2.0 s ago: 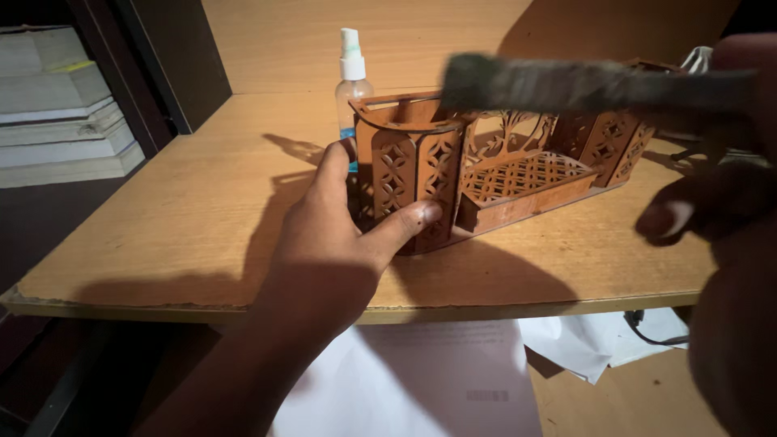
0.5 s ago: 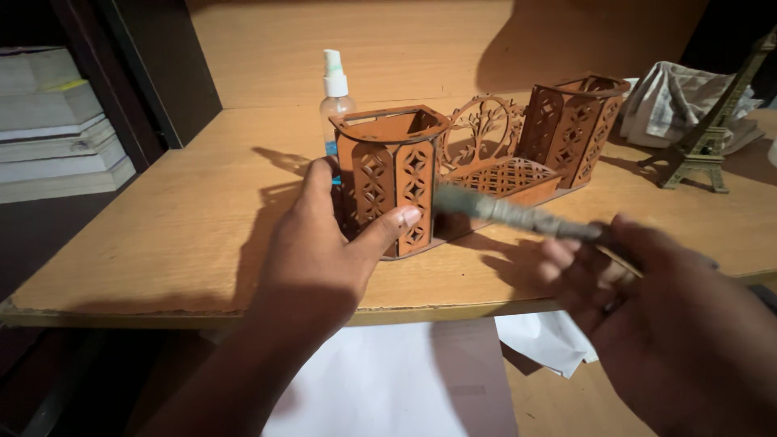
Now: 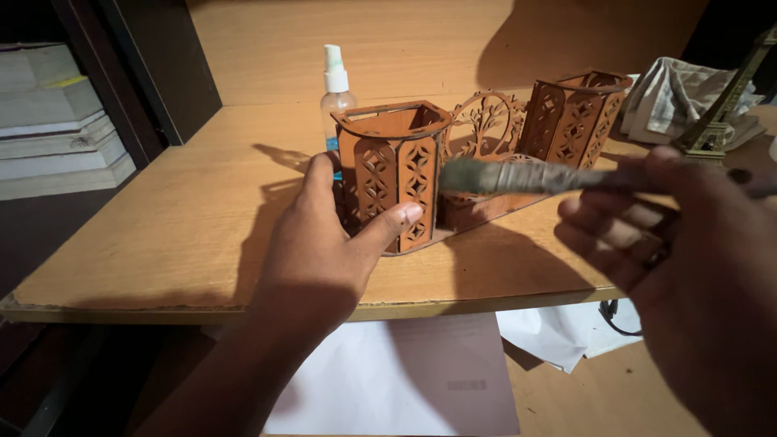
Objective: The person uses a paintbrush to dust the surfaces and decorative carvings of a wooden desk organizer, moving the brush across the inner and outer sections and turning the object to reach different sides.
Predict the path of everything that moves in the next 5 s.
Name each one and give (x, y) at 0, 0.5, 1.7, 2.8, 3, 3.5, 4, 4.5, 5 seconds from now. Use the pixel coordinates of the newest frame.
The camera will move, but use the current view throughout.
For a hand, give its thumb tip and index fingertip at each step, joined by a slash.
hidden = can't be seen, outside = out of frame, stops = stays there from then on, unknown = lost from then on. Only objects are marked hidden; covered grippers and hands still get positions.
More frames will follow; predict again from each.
worn paintbrush: (589, 180) (580, 218) (613, 242) (574, 269) (565, 274) (650, 247) (680, 240) (640, 189) (651, 204)
left hand: (413, 209)/(364, 174) (411, 209)/(364, 171) (403, 218)/(365, 182) (388, 219)/(348, 198) (389, 221)/(349, 199) (392, 219)/(349, 195) (387, 225)/(348, 198) (391, 224)/(355, 201) (392, 223)/(362, 200)
right hand: (657, 159)/(631, 173) (630, 193)/(612, 208) (655, 253)/(651, 244) (636, 280)/(620, 264) (617, 294)/(602, 272) (704, 256)/(686, 254) (716, 253)/(715, 248) (669, 225)/(666, 195) (679, 248)/(659, 219)

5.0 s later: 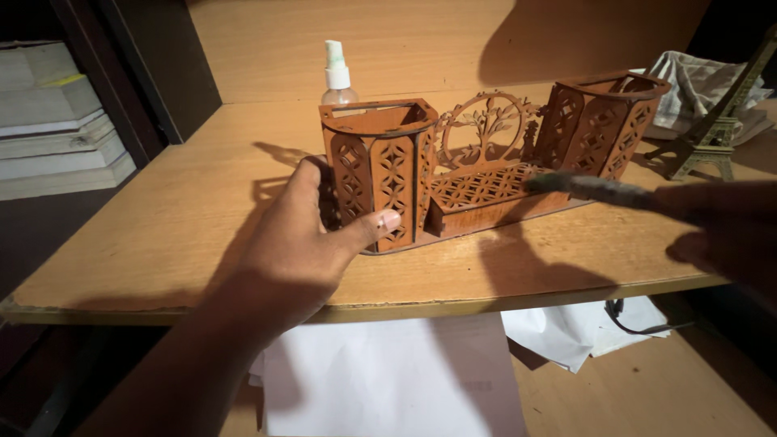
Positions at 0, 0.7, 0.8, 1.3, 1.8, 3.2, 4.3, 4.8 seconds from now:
worn paintbrush: (656, 203) (566, 185) (529, 191) (570, 235) (657, 197) (628, 239) (673, 212) (708, 190)
carved wooden desk organizer: (488, 166) (486, 163) (487, 161) (481, 166) (482, 166) (485, 166) (490, 164) (508, 78)
left hand: (390, 220)/(361, 197) (390, 217)/(365, 184) (395, 216)/(364, 188) (388, 218)/(363, 181) (393, 216)/(364, 187) (390, 218)/(364, 191) (392, 227)/(342, 209) (431, 140)/(355, 85)
right hand: (683, 247)/(664, 218) (580, 226)/(560, 185) (565, 242)/(549, 198) (622, 271)/(593, 229) (699, 245)/(684, 216) (681, 259)/(666, 243) unknown

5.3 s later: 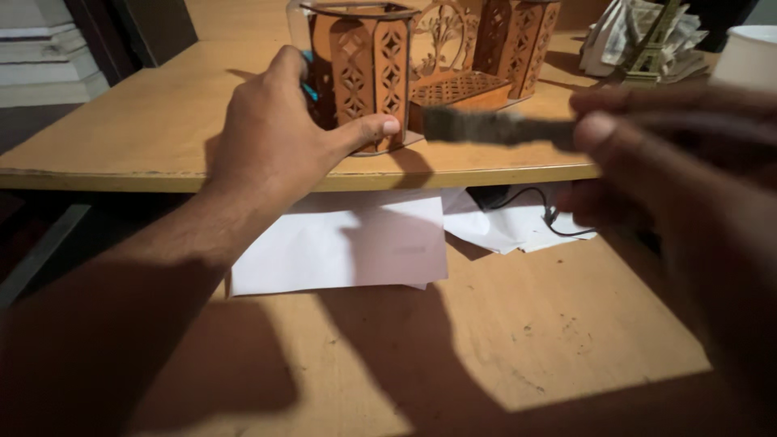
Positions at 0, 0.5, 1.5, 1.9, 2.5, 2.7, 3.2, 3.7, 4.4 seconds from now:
worn paintbrush: (559, 131) (531, 84) (451, 264) (459, 261) (465, 294) (472, 244) (499, 248) (493, 293) (493, 290)
carved wooden desk organizer: (443, 74) (449, 91) (442, 205) (443, 201) (442, 200) (446, 195) (453, 190) (456, 188) (457, 185)
left hand: (392, 132)/(311, 84) (396, 135)/(331, 91) (395, 265)/(327, 239) (376, 270)/(320, 235) (379, 269)/(320, 238) (381, 265)/(318, 236) (371, 261)/(316, 215) (371, 261)/(319, 219) (373, 257)/(321, 219)
right hand: (596, 123)/(590, 102) (555, 85)/(550, 62) (483, 344)/(444, 262) (488, 327)/(468, 244) (515, 340)/(473, 274) (505, 323)/(479, 240) (539, 307)/(508, 244) (536, 314)/(503, 283) (533, 313)/(505, 279)

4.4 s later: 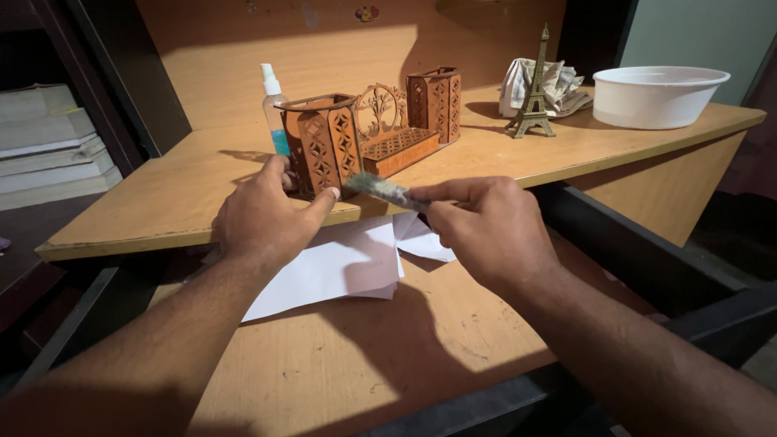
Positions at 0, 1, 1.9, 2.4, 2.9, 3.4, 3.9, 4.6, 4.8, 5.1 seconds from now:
worn paintbrush: (412, 202) (410, 170) (424, 185) (422, 186) (418, 186) (417, 182) (418, 182) (412, 153) (411, 186) (410, 164)
clear spray bottle of blue liquid: (274, 112) (274, 112) (274, 112) (285, 119) (251, 142) (239, 169) (251, 170) (271, 192) hidden hidden
left hand: (332, 200)/(291, 176) (336, 199)/(288, 166) (276, 127)/(257, 122) (274, 105)/(270, 105) (234, 115)/(228, 107) (239, 128)/(225, 120) (274, 115)/(240, 39) (292, 146)/(268, 41) (287, 153)/(270, 56) (291, 162)/(280, 76)
right hand: (437, 210)/(422, 197) (438, 202)/(420, 166) (445, 197)/(436, 181) (444, 203)/(431, 183) (448, 202)/(431, 179) (449, 206)/(429, 178) (449, 205)/(430, 177) (446, 194)/(427, 156) (450, 204)/(429, 174) (450, 196)/(427, 160)

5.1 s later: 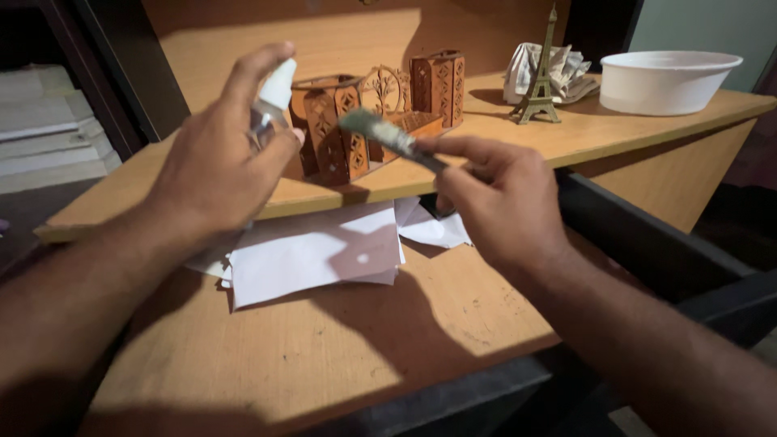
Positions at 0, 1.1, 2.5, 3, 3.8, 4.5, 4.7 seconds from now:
worn paintbrush: (410, 148) (414, 159) (414, 161) (412, 143) (420, 136) (408, 152) (408, 152)
clear spray bottle of blue liquid: (263, 134) (243, 149) (265, 166) (277, 144) (165, 131) stops
left hand: (289, 145)/(277, 55) (266, 126)/(227, 55) (303, 166)/(296, 98) (318, 151)/(310, 73) (203, 131)/(138, 86) (309, 82)/(301, 81) (306, 85)/(303, 88)
right hand: (450, 180)/(427, 144) (446, 188)/(423, 154) (446, 190)/(424, 157) (438, 179)/(420, 137) (455, 149)/(432, 139) (447, 155)/(418, 157) (447, 157)/(418, 157)

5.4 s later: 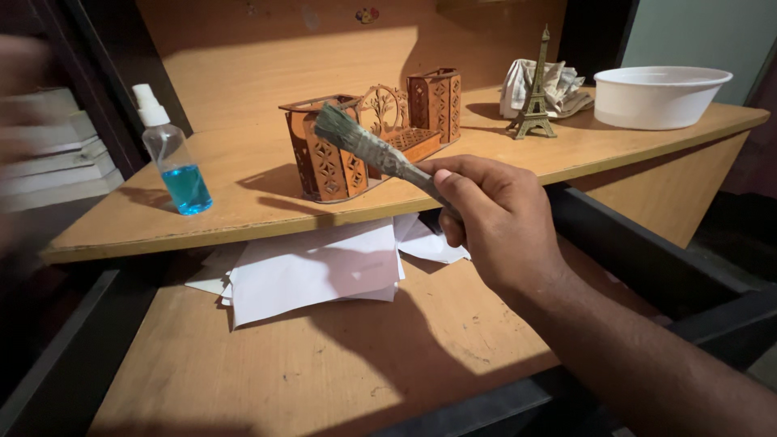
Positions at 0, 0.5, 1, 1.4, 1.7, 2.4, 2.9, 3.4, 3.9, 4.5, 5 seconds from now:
worn paintbrush: (406, 169) (410, 164) (414, 171) (412, 167) (404, 164) (412, 162) (410, 199) (395, 184) (399, 204) (414, 222) (390, 178)
carved wooden desk organizer: (382, 131) (382, 131) (382, 131) (384, 129) (374, 132) (342, 141) stops
left hand: (174, 81)/(180, 81) (94, 98)/(112, 100) (298, 125)/(293, 91) (312, 126)/(316, 114) (306, 117)/(300, 110) (305, 154)/(277, 100) (308, 171)/(277, 108) (308, 194)/(264, 106) (298, 197)/(272, 111) (305, 198)/(269, 107) (317, 198)/(271, 108)
right hand: (442, 177)/(416, 178) (443, 176)/(423, 175) (429, 188)/(427, 168) (430, 187)/(426, 166) (428, 185)/(422, 158) (433, 181)/(425, 159) (430, 212)/(422, 200) (428, 189)/(410, 207) (415, 204)/(409, 224) (442, 221)/(431, 232) (411, 212)/(408, 172)

